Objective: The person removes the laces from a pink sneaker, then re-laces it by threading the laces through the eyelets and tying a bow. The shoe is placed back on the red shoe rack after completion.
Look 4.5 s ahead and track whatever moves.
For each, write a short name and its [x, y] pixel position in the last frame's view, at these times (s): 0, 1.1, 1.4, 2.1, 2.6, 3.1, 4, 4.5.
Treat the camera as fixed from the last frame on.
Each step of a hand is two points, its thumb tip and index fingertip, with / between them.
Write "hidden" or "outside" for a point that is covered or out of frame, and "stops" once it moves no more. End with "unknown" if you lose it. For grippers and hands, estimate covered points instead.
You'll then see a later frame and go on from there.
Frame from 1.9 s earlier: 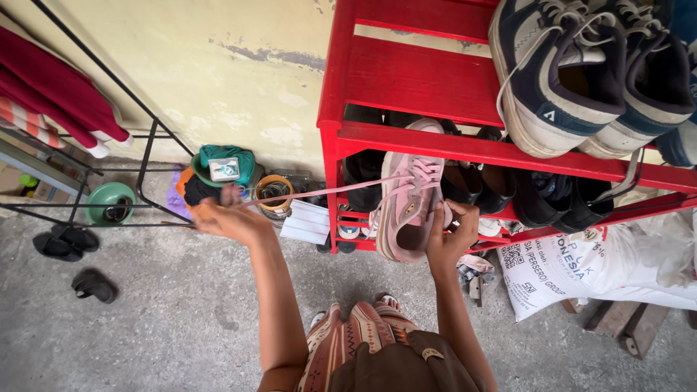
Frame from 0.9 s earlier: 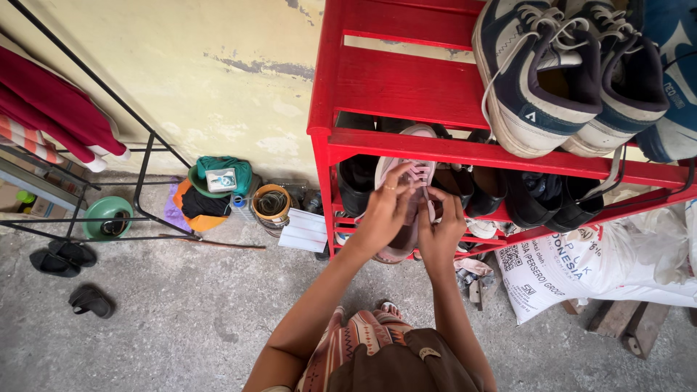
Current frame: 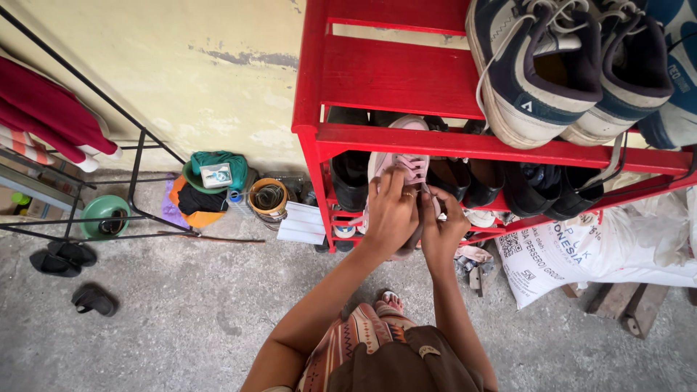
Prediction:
pink shoelace: [411, 170] [410, 180] [443, 190] [406, 179] [423, 180] [429, 173] [399, 169] [400, 169]
left hand: [414, 199]/[409, 196] [395, 201]/[371, 161] [386, 194]/[349, 163] [389, 196]/[359, 173] [376, 193]/[368, 189] [379, 177]/[373, 172] [399, 215]/[395, 207] [387, 180]/[390, 172]
right hand: [429, 194]/[430, 188] [465, 180]/[461, 180] [582, 224]/[572, 219] [435, 194]/[434, 190] [518, 216]/[512, 212] [595, 241]/[594, 250] [410, 178]/[410, 162] [397, 195]/[403, 172]

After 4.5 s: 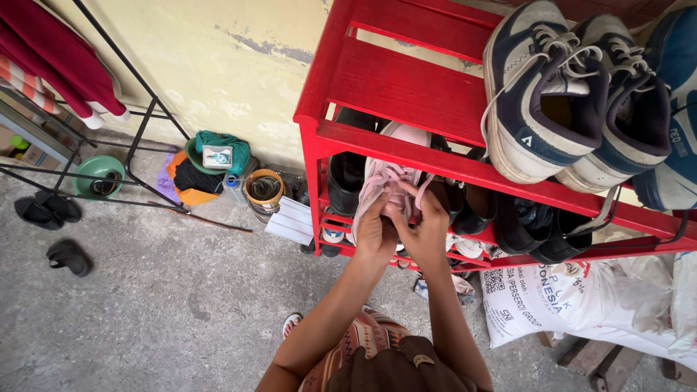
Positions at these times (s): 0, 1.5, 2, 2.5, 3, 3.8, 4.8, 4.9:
left hand: [386, 192]/[390, 184] [389, 193]/[389, 186] [389, 193]/[389, 185] [392, 198]/[393, 189] [394, 209]/[392, 201] [395, 206]/[395, 198] [398, 212]/[405, 216] [411, 212]/[411, 228]
right hand: [394, 208]/[404, 186] [415, 203]/[422, 193] [421, 202]/[415, 187] [419, 202]/[420, 194] [410, 207]/[413, 199] [410, 203]/[414, 200] [415, 193]/[419, 189] [414, 188]/[419, 187]

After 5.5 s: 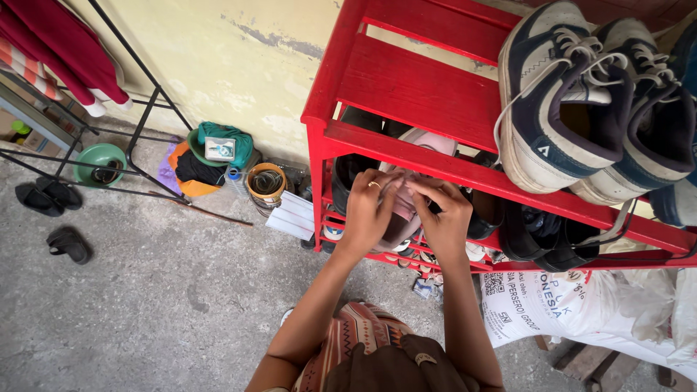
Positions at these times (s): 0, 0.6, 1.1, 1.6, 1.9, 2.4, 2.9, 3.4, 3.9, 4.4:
pink sneaker: [407, 189] [395, 193] [394, 187] [394, 184] [393, 186] stops
pink shoelace: [402, 182] [390, 180] [396, 184] [386, 188] [382, 192] [400, 183] [398, 182] [400, 181] [402, 180] [393, 183]
left hand: [395, 185]/[399, 174] [374, 183]/[383, 181] [372, 182]/[372, 187] [244, 212]/[248, 213] [253, 227]/[259, 226] [377, 186]/[370, 188] [357, 180]/[362, 186] [377, 184]/[376, 172] [385, 190]/[378, 188] [364, 174]/[367, 184]
right hand: [413, 190]/[412, 178] [393, 189]/[402, 183] [396, 200]/[409, 198] [421, 190]/[430, 200] [417, 191]/[425, 199] [412, 200]/[418, 203] [425, 192]/[433, 198] [417, 192]/[425, 201] [415, 194]/[424, 200] [425, 193]/[432, 202]

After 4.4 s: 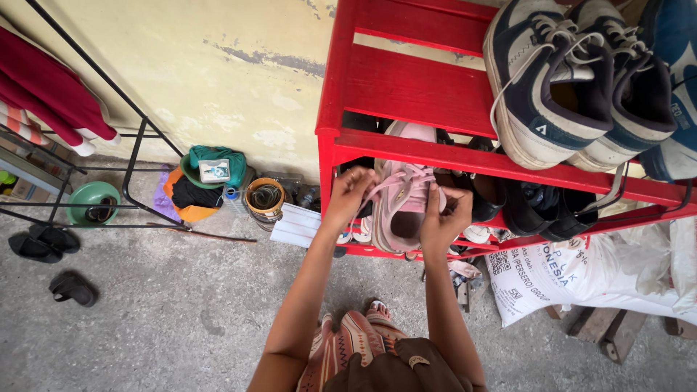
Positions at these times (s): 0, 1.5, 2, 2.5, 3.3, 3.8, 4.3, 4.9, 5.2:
pink shoelace: [401, 180] [376, 189] [415, 175] [416, 173] [412, 174] [410, 172] [410, 174] stops
left hand: [372, 174]/[376, 183] [215, 205]/[211, 174] [409, 187]/[406, 185] [405, 191]/[408, 189] [392, 195]/[392, 183] [398, 184]/[393, 179] [396, 196]/[393, 189] [399, 197]/[397, 196] [401, 196]/[398, 197]
right hand: [434, 186]/[441, 194] [428, 188]/[436, 194] [425, 191]/[434, 197] [425, 194]/[433, 195] [413, 196]/[418, 187] [413, 190]/[417, 187] [406, 198]/[412, 198] [412, 197]/[418, 198] [413, 197]/[418, 199]

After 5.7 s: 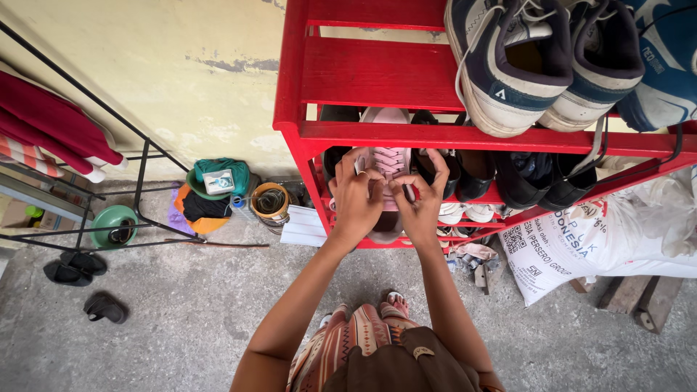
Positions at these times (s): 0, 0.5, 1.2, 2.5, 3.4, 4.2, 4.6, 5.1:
pink shoelace: [388, 167] [383, 168] [384, 166] [387, 168] [399, 173] [393, 171] [399, 180] [410, 191]
left hand: [379, 186]/[379, 185] [381, 175]/[383, 173] [383, 176]/[383, 172] [391, 186]/[396, 174] [399, 186]/[406, 178] [394, 181]/[389, 185] [376, 194]/[365, 171] [369, 199]/[353, 182]
right hand: [391, 182]/[395, 184] [395, 183]/[397, 175] [397, 179]/[396, 172] [402, 182]/[405, 173] [421, 185]/[416, 178] [411, 181]/[408, 176] [475, 176]/[462, 175] [531, 201]/[536, 198]

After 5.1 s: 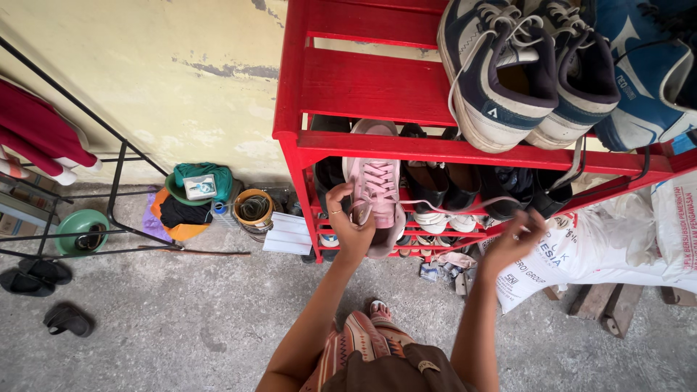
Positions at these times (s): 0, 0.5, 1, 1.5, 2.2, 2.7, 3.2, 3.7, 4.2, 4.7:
pink shoelace: [406, 200] [380, 185] [380, 187] [384, 190] [388, 195] [385, 191] [377, 184] [372, 186] stops
left hand: [365, 206]/[351, 189] [364, 206]/[355, 196] [365, 207]/[360, 199] [365, 210]/[360, 202] [366, 211]/[355, 201] [366, 210]/[356, 200] [360, 203]/[357, 193] [352, 199]/[355, 198] [354, 202]/[358, 198] [339, 191]/[341, 192]
right hand: [519, 214]/[524, 212] [415, 204]/[414, 201] [410, 206]/[405, 206] [415, 204]/[413, 207] [475, 201]/[467, 200] [586, 241]/[588, 218] [394, 204]/[390, 195] [369, 209]/[368, 203] [368, 206]/[371, 202] [381, 207]/[407, 194]

